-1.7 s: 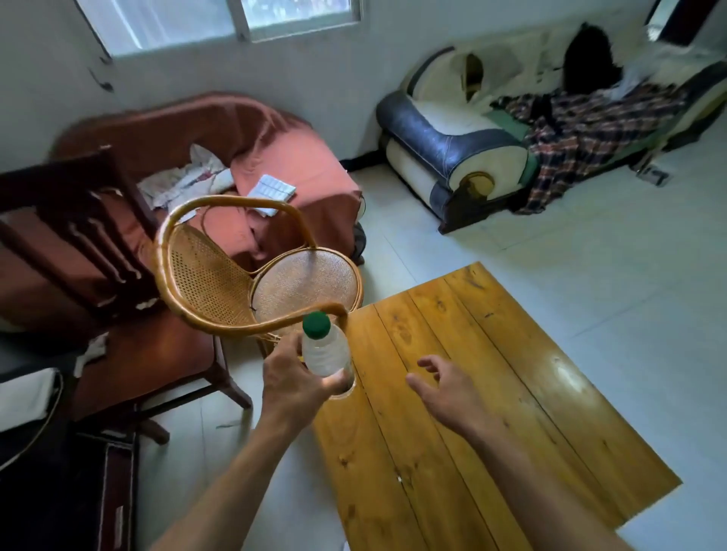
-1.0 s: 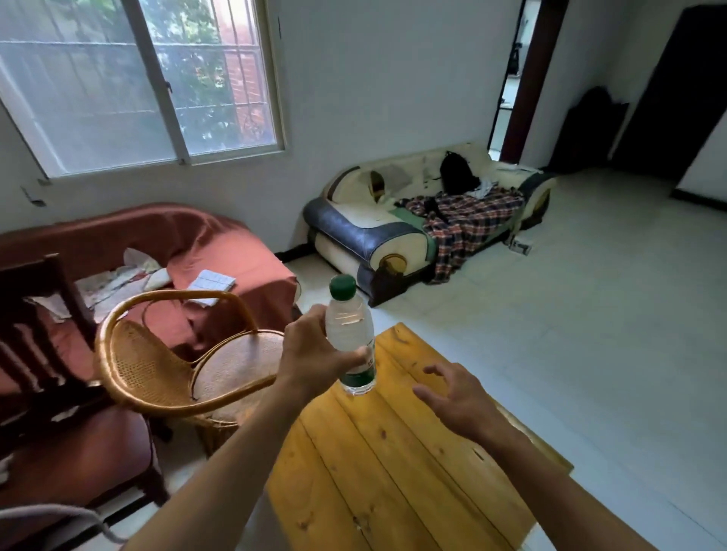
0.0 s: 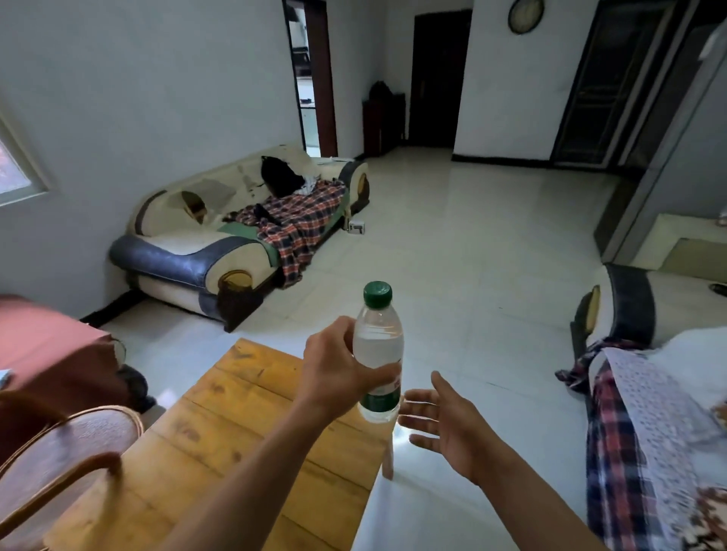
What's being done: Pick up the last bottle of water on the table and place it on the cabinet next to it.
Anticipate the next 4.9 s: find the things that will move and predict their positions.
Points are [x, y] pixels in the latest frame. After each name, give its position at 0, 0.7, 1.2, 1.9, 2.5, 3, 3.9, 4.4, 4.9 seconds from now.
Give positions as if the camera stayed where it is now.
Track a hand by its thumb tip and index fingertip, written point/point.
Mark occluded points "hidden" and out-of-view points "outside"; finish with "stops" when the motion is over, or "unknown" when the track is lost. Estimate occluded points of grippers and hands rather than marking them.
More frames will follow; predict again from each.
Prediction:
clear water bottle with green cap: [378, 352] [480, 315] [489, 291] [577, 228] [551, 177] [573, 166] [589, 136] [583, 132] [616, 125]
left hand: [400, 365]/[371, 331] [498, 331]/[484, 293] [504, 305]/[496, 275] [592, 239]/[580, 216] [559, 184]/[552, 170] [581, 173]/[576, 159] [596, 138]/[591, 131] [589, 135]/[585, 128] [621, 128]/[617, 122]
right hand: [432, 375]/[406, 400] [515, 348]/[491, 367] [526, 336]/[500, 349] [606, 265]/[578, 278] [582, 207]/[558, 221] [594, 189]/[572, 200] [610, 152]/[593, 164] [599, 147]/[586, 156] [629, 141]/[616, 149]

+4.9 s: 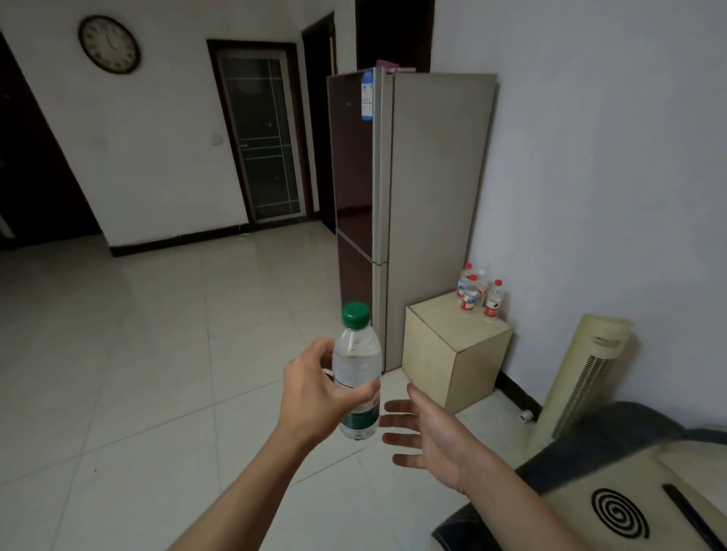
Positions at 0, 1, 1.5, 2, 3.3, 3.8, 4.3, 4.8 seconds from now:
clear water bottle with green cap: [357, 370] [333, 252] [393, 219] [431, 205] [468, 204] [473, 204] [462, 212] [454, 227]
left hand: [379, 386]/[352, 350] [343, 261]/[335, 247] [400, 230]/[394, 215] [438, 214]/[435, 205] [471, 218]/[472, 209] [476, 217]/[480, 210] [464, 226]/[467, 219] [456, 242]/[456, 235]
right hand: [407, 386]/[384, 411] [367, 274]/[358, 290] [415, 244]/[403, 255] [453, 233]/[441, 244] [483, 227]/[473, 236] [488, 227]/[480, 236] [485, 236]/[492, 242] [476, 250]/[485, 256]

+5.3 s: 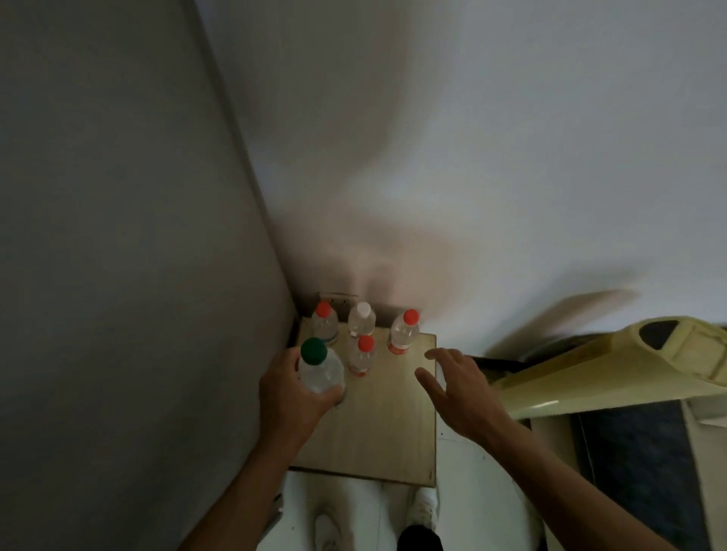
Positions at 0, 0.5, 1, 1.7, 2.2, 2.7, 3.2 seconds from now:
clear water bottle with green cap: [321, 370] [319, 350] [327, 355] [327, 367] stops
clear water bottle with red cap and red label: [361, 356] [361, 356] [361, 356] [361, 356] [361, 356] [364, 365] [367, 375]
left hand: [346, 389]/[316, 359] [337, 368]/[311, 345] [341, 370]/[320, 350] [339, 384]/[320, 359] [363, 406]/[345, 392] [380, 348]/[377, 328] [375, 370]/[372, 364]
right hand: [415, 371]/[423, 352] [399, 359]/[409, 339] [397, 365]/[406, 350] [395, 372]/[403, 356] [402, 382]/[412, 364] [415, 379]/[424, 360] [429, 379]/[437, 363]

